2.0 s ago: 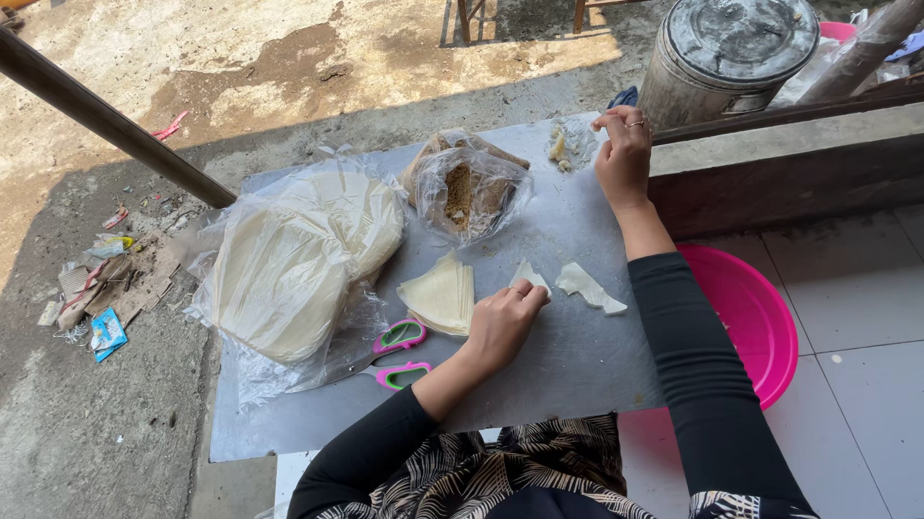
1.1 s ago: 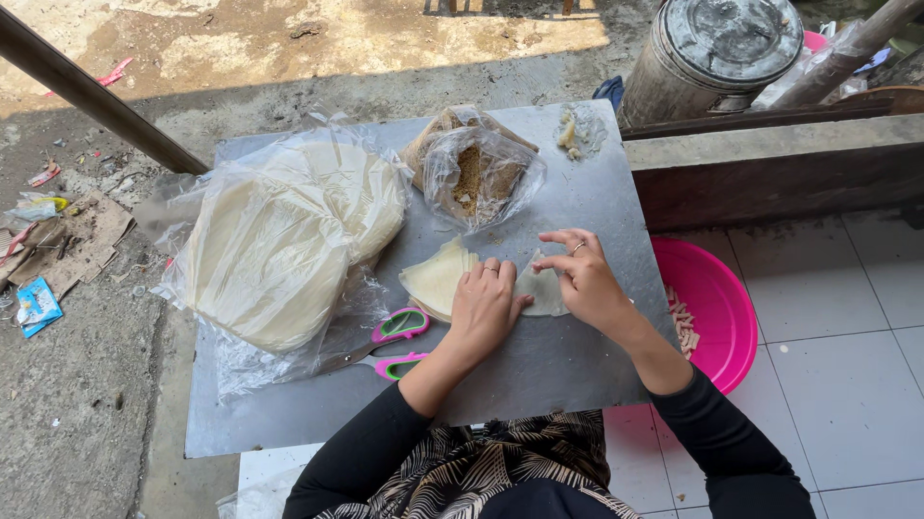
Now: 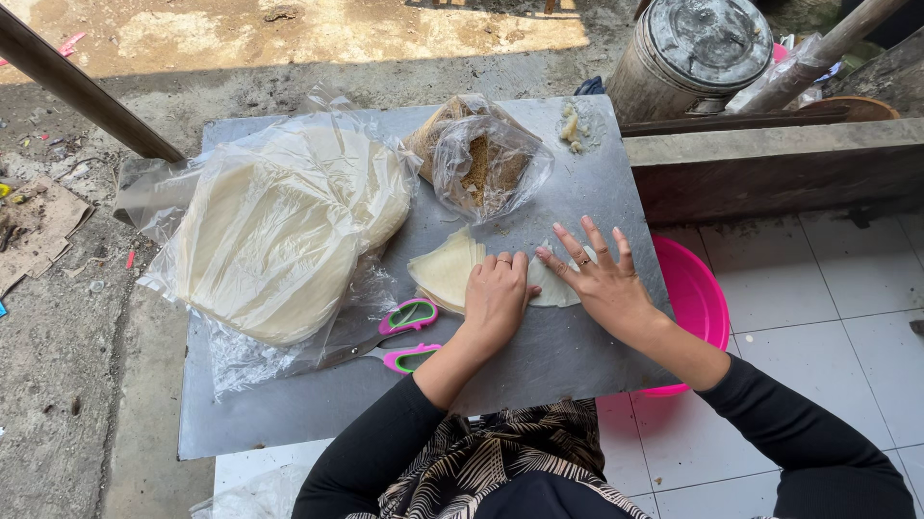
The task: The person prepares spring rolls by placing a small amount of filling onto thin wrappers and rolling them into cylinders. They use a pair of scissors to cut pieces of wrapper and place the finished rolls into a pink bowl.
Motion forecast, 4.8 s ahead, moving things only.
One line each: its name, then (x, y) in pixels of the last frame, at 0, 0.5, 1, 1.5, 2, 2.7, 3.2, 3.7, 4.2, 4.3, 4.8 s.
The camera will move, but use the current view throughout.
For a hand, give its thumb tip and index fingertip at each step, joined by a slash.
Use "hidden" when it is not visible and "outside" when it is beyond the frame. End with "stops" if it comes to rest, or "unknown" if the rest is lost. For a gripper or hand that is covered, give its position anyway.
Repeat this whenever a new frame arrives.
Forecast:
torn white wrapper scrap: (589, 257) (589, 257) (589, 257) (611, 272) (584, 225) (488, 173) (502, 178) (569, 256) (587, 281) (588, 281) (595, 283)
right hand: (587, 273)/(539, 254) (588, 255)/(555, 239) (596, 285)/(559, 259) (627, 261)/(622, 236) (595, 223)/(608, 190) (481, 167)/(490, 151) (505, 168)/(524, 154) (578, 252)/(598, 238) (573, 281)/(589, 267) (574, 280)/(590, 268) (581, 278)/(597, 267)

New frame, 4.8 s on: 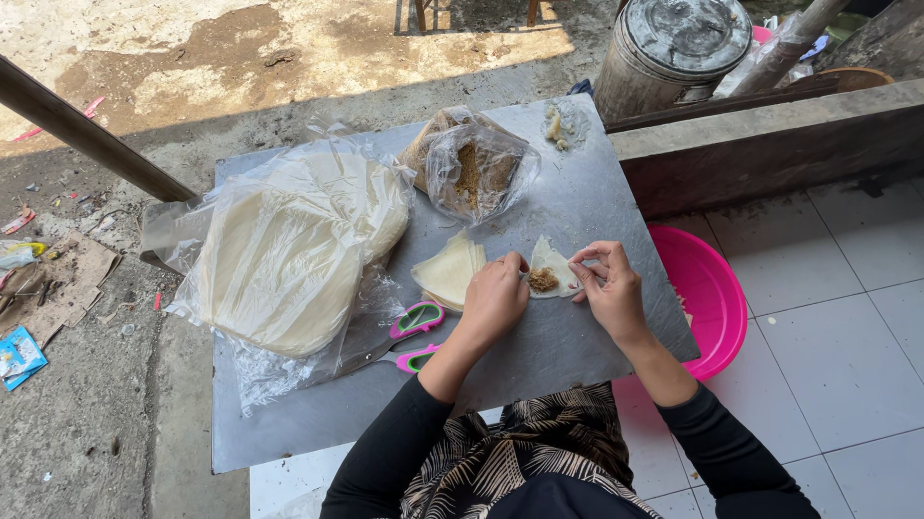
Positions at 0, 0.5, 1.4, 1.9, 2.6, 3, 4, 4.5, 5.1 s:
triangular spring roll wrapper: (549, 272) (549, 274) (549, 272) (544, 268) (541, 265) (542, 264) (543, 258) stops
torn white wrapper scrap: (588, 268) (588, 270) (617, 211) stops
left hand: (521, 283)/(520, 269) (523, 280)/(524, 261) (531, 294)/(534, 269) (525, 293)/(533, 266) (533, 284)/(528, 259) (537, 277)/(526, 256) (536, 264)/(531, 260) (537, 254)/(529, 252) (538, 250)/(521, 235)
right hand: (573, 265)/(587, 252) (573, 265)/(586, 257) (566, 281)/(574, 276) (552, 290)/(546, 277) (545, 287)/(544, 277) (552, 278)/(558, 264) (548, 267)/(553, 261) (553, 258)/(554, 252) (556, 253)/(553, 245)

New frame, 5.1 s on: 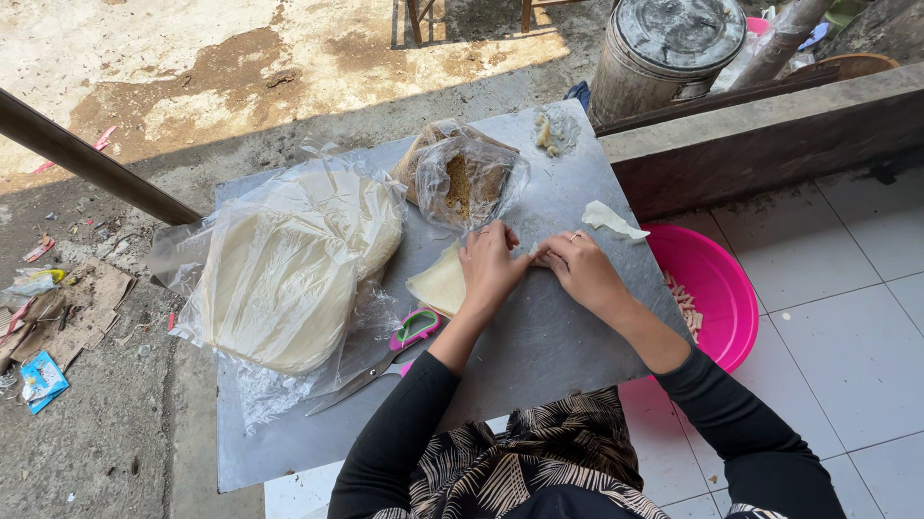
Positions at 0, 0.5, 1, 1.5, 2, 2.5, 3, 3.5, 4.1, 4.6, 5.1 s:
triangular spring roll wrapper: (534, 258) (537, 229) (541, 224) (698, 167) hidden hidden hidden hidden hidden hidden hidden
triangular spring roll wrapper: hidden hidden hidden hidden hidden (490, 235) (517, 281) (523, 273) stops
stack of cut wrappers: (437, 283) (437, 283) (437, 283) (449, 265) (459, 279) (431, 272) stops
left hand: (528, 254)/(510, 240) (493, 236)/(484, 211) (492, 238)/(482, 222) (478, 310)/(472, 271) (453, 300)/(447, 289) (490, 244)/(483, 240) (504, 282)/(479, 267) (507, 269)/(495, 265) (511, 271)/(490, 256) stops
right hand: (546, 257)/(542, 249) (560, 223)/(541, 188) (539, 231)/(542, 193) (711, 173)/(714, 169) (737, 237)/(738, 228) (593, 102)/(588, 99) (581, 141)/(554, 124) (595, 136)/(572, 128) (539, 239)/(508, 243) (536, 242)/(512, 236) (543, 258)/(506, 240)

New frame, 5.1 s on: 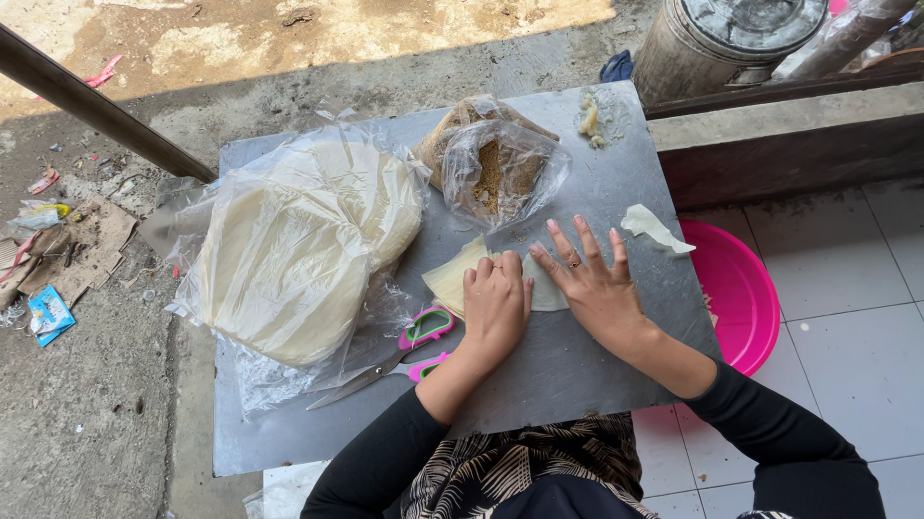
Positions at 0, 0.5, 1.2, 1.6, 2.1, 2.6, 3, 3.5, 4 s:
torn white wrapper scrap: (654, 229) (654, 229) (631, 229) (630, 229) (511, 184) (489, 181) (486, 178) (513, 181) (586, 281)
right hand: (572, 272)/(534, 249) (574, 264)/(544, 251) (634, 237)/(620, 222) (640, 229)/(650, 221) (522, 180)/(519, 171) (499, 172)/(497, 166) (498, 170)/(493, 165) (527, 178)/(521, 172) (580, 273)/(572, 265)

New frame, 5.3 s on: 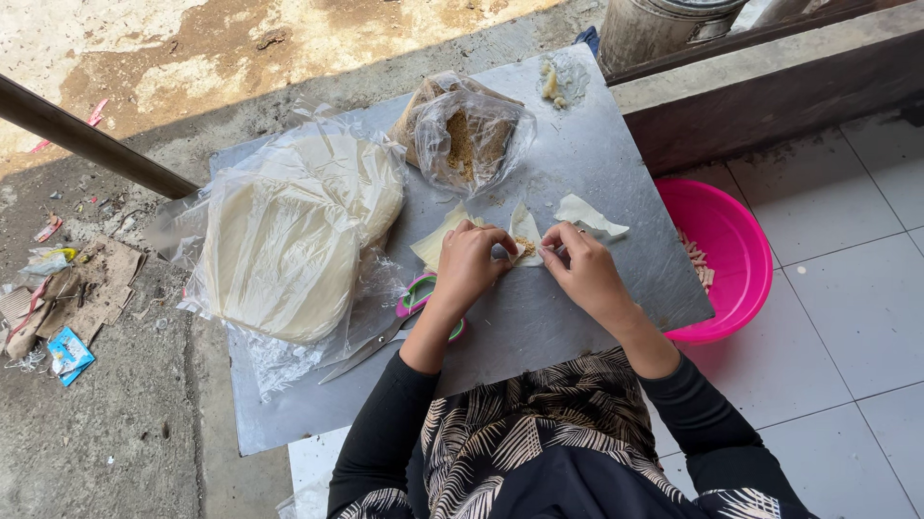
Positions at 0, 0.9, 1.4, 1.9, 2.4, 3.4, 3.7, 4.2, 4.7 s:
triangular spring roll wrapper: (525, 239) (521, 242) (519, 230) (517, 229) (517, 224) (517, 248) (517, 237) (529, 227) (802, 179)
stack of cut wrappers: (436, 242) (436, 242) (436, 242) (436, 242) (436, 242) (436, 242) (436, 242) (436, 242) (472, 229)
left hand: (508, 265)/(511, 252) (514, 275)/(511, 246) (518, 244)/(506, 238) (510, 238)/(505, 234) (511, 231)/(500, 231) (515, 245)/(499, 230) (494, 216)/(482, 184) (501, 247)/(485, 234) (478, 290)/(470, 256)
right hand: (541, 252)/(548, 242) (521, 284)/(523, 247) (527, 236)/(532, 232) (528, 249)/(524, 234) (524, 231)/(530, 226) (530, 248)/(526, 238) (540, 257)/(527, 231) (527, 234)/(509, 195) (806, 186)/(817, 180)

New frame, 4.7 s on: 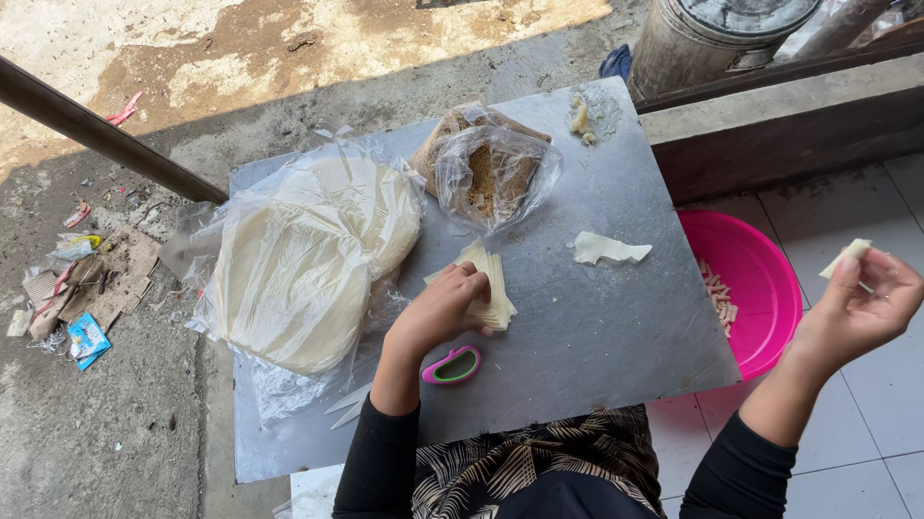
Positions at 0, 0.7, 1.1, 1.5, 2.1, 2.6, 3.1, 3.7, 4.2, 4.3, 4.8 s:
stack of cut wrappers: (484, 285) (490, 286) (492, 291) (495, 283) (498, 293) (497, 285) (501, 279) (501, 283) stops
left hand: (485, 338)/(479, 302) (489, 320)/(476, 294) (484, 311)/(477, 300) (490, 314)/(477, 297) (481, 265)/(471, 258) (481, 257)/(477, 258) (485, 253)/(478, 255) (486, 255)/(482, 256) (486, 255)/(481, 257) (486, 255)/(480, 258) (486, 249)/(478, 250)
right hand: (849, 266)/(863, 262) (802, 168)/(809, 156) (645, 114)/(644, 110) (618, 144)/(618, 143) (632, 101)/(630, 94) (612, 119)/(598, 111) (614, 116)/(593, 104) (620, 117)/(590, 112) (624, 121)/(585, 103) (625, 120)/(585, 105) (627, 116)/(604, 120)

